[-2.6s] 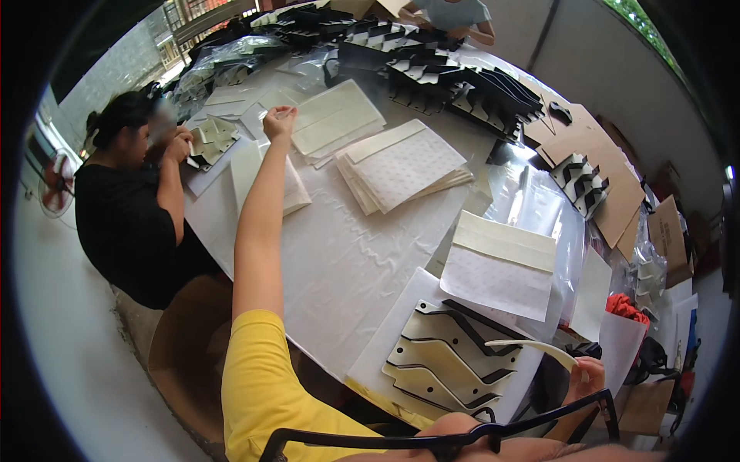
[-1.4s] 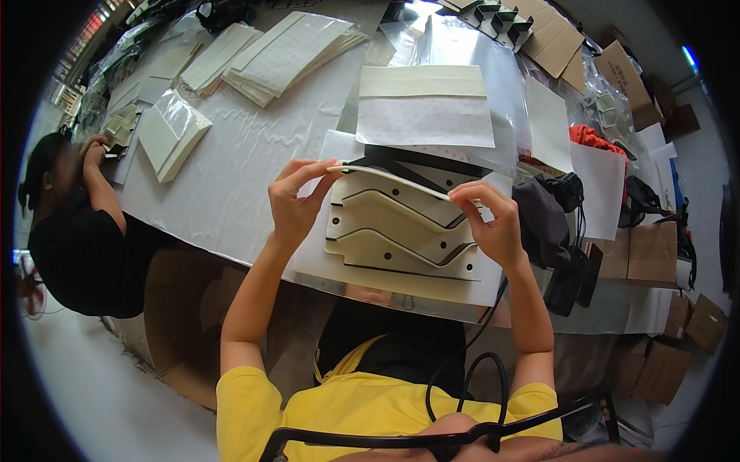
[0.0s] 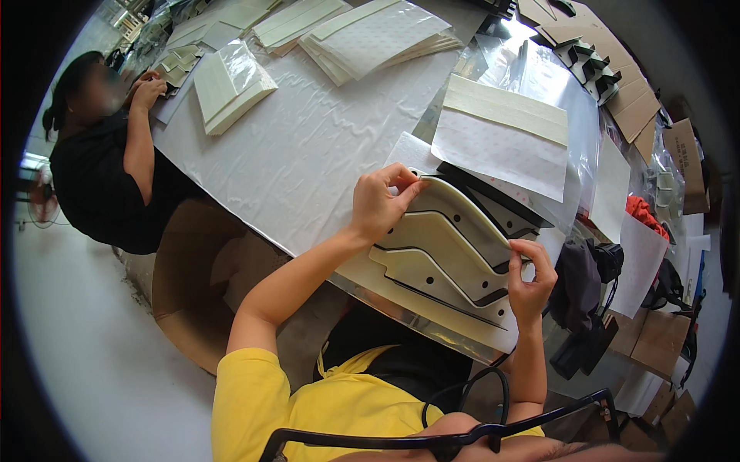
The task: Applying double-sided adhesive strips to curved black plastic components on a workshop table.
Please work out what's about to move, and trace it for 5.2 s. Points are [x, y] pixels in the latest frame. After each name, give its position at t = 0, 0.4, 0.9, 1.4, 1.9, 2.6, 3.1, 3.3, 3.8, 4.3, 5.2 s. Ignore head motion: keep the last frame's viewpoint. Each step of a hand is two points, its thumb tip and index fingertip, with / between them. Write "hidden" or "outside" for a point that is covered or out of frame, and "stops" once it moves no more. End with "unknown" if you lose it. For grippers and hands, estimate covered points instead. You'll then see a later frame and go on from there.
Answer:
cream adhesive strip: [469, 202] [468, 201] [473, 198] [472, 201] [478, 205] [477, 206] [477, 207] [476, 208] [480, 210] stops
left hand: [428, 183]/[420, 186] [429, 176]/[416, 180] [429, 183]/[424, 175] [423, 187]/[418, 184] [427, 181]/[416, 166] [434, 183]/[439, 162] [433, 175]/[440, 171] [431, 174]/[439, 171] [444, 182]/[443, 172] [451, 184]/[440, 175] [443, 180]/[442, 171]
right hand: [517, 252]/[516, 244] [516, 249]/[515, 241] [518, 246]/[517, 238] [515, 248]/[514, 241] [525, 248]/[522, 241] [522, 250]/[521, 243] [511, 253]/[513, 243] [509, 254]/[510, 244] [509, 254]/[510, 243] [505, 256]/[506, 246] [505, 256]/[533, 258]

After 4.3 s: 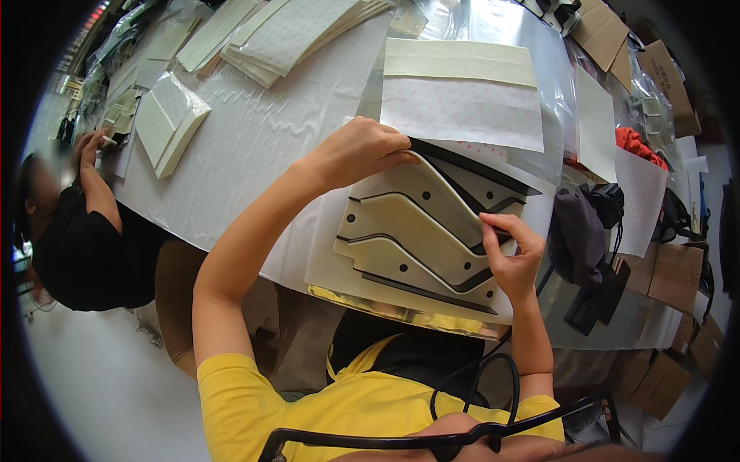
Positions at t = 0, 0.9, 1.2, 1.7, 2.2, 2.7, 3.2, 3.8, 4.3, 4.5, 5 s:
cream adhesive strip: [449, 185] [450, 188] [451, 189] [454, 188] [453, 186] [452, 186] [454, 185] [464, 196] [471, 199] [473, 200] [477, 200]
right hand: [489, 226]/[487, 215] [489, 226]/[521, 222] [490, 224]/[522, 223] [492, 222]/[525, 221] [490, 217]/[522, 217] [488, 216]/[516, 215] [488, 213]/[514, 210] [489, 214]/[512, 217] [494, 216]/[519, 204] [488, 227]/[518, 210] [494, 226]/[535, 200]

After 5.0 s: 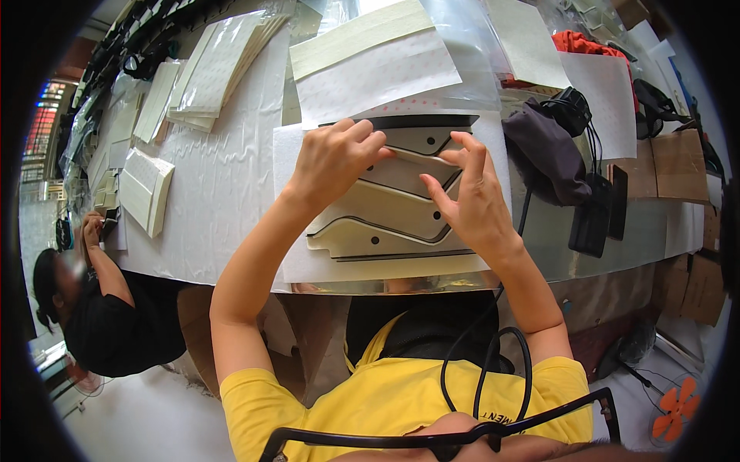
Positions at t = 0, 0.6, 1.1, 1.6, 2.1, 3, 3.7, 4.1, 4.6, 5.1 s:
cream adhesive strip: [410, 155] [420, 166] [407, 170] [408, 173] [409, 171] [340, 155] [367, 138] [390, 135] [390, 135] [391, 151]
left hand: [389, 154]/[365, 151] [430, 172]/[424, 155] [432, 168]/[416, 158] [433, 164]/[413, 161] [436, 159]/[425, 153] [441, 155]/[430, 149] [453, 144]/[433, 145] [288, 136]/[292, 131] [298, 155]/[297, 149] [341, 119]/[341, 114]
right hand: [438, 173]/[467, 131] [455, 170]/[462, 158] [458, 151]/[460, 137] [455, 143]/[473, 122] [454, 152]/[474, 137] [454, 158]/[460, 137] [463, 143]/[463, 141] [465, 239]/[464, 227] [448, 249]/[446, 244] [465, 254]/[457, 250]

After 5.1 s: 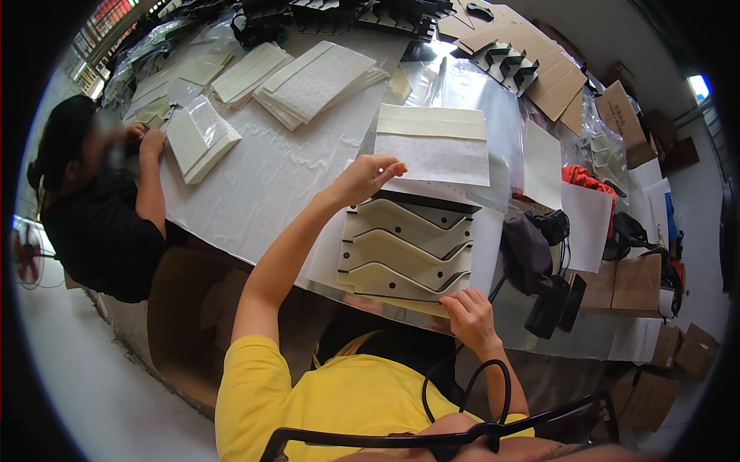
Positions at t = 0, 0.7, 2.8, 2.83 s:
cream adhesive strip: [417, 216] [419, 217] [410, 290] [410, 290]
left hand: [405, 178]/[404, 174] [391, 206]/[391, 193] [370, 159]/[367, 124] [373, 153]/[370, 112]
right hand: [451, 306]/[447, 301] [454, 305]/[449, 300] [412, 139]/[413, 140] [404, 138]/[404, 139]

